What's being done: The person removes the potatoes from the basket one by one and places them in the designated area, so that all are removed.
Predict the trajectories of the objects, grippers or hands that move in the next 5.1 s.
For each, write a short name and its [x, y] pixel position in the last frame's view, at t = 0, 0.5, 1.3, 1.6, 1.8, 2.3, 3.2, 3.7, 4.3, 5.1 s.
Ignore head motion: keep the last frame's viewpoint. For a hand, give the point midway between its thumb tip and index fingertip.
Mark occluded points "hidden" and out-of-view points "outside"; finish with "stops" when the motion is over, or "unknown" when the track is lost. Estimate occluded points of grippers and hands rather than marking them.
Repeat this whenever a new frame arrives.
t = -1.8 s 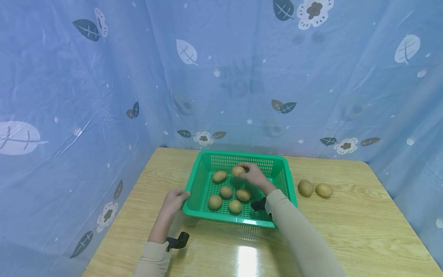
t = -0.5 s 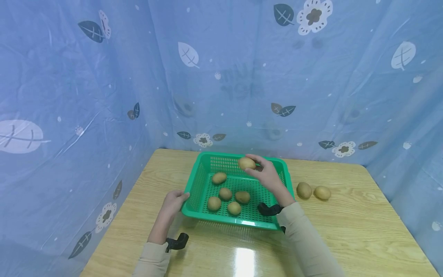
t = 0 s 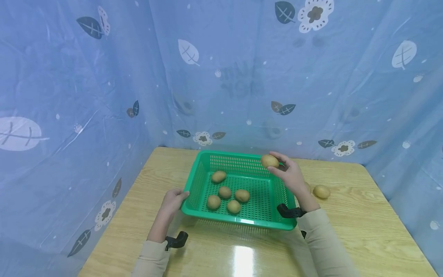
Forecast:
oval yellow-brown potato: [269, 162] [294, 161] [328, 175] [337, 183] [339, 188] [340, 193] stops
right hand: [271, 160] [296, 160] [332, 172] [341, 181] [345, 186] [346, 191] stops

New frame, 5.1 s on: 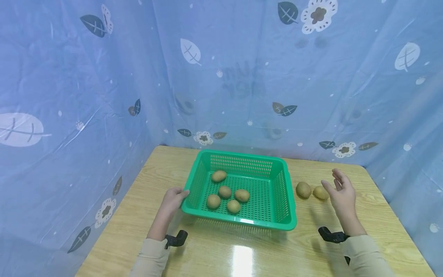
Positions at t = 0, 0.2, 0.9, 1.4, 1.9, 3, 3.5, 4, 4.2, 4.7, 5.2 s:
right hand: [333, 174] [325, 170] [300, 156] [282, 154] [267, 153] [241, 176] [242, 188] [242, 193] [241, 194] [241, 196] [241, 186]

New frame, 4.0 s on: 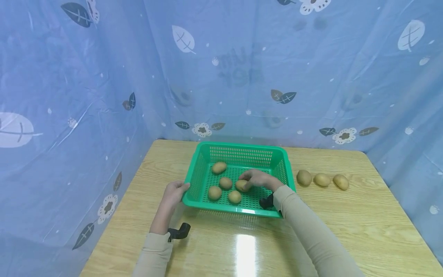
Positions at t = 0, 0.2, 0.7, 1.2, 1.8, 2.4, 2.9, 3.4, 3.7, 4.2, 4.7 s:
oval yellow-brown potato: [243, 185] [243, 185] [242, 186] [242, 179] [244, 165] [252, 155] [265, 151] [316, 153] [344, 166] [364, 179] [362, 187]
right hand: [242, 184] [242, 185] [242, 187] [241, 178] [242, 165] [251, 154] [264, 149] [316, 150] [347, 162] [366, 177] [367, 183]

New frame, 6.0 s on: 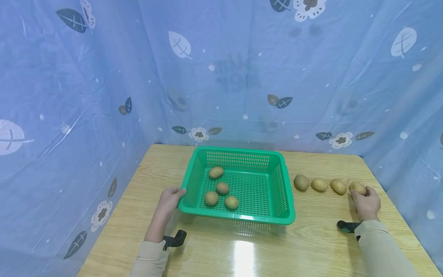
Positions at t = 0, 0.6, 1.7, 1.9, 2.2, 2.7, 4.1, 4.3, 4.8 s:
right hand: [365, 187] [371, 185] [308, 170] [296, 166] [280, 161] [255, 155] [229, 194] [230, 196] [231, 201]

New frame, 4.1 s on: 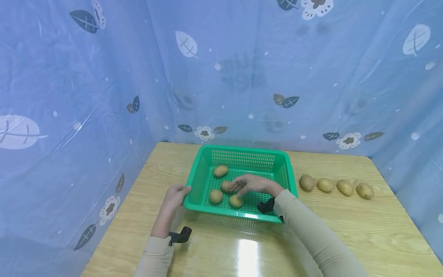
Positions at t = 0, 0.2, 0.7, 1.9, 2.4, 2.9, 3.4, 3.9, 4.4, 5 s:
round yellowish potato: [236, 201] [236, 201] [237, 201] [234, 193] [236, 179] [244, 164] [263, 160] [299, 161] [317, 181] [312, 201]
right hand: [233, 193] [234, 194] [235, 200] [233, 193] [236, 178] [243, 164] [264, 159] [301, 160] [319, 180] [314, 199]

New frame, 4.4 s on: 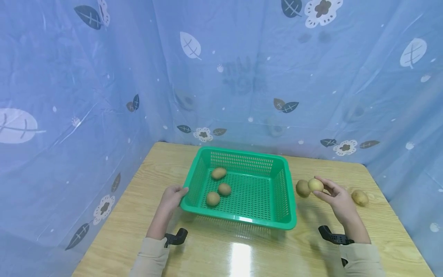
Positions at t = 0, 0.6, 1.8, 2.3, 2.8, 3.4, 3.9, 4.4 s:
round yellowish potato: [316, 185] [310, 206] [308, 208] stops
right hand: [316, 185] [311, 204] [310, 206] [316, 199] [314, 185] [291, 164] [251, 155] [228, 166]

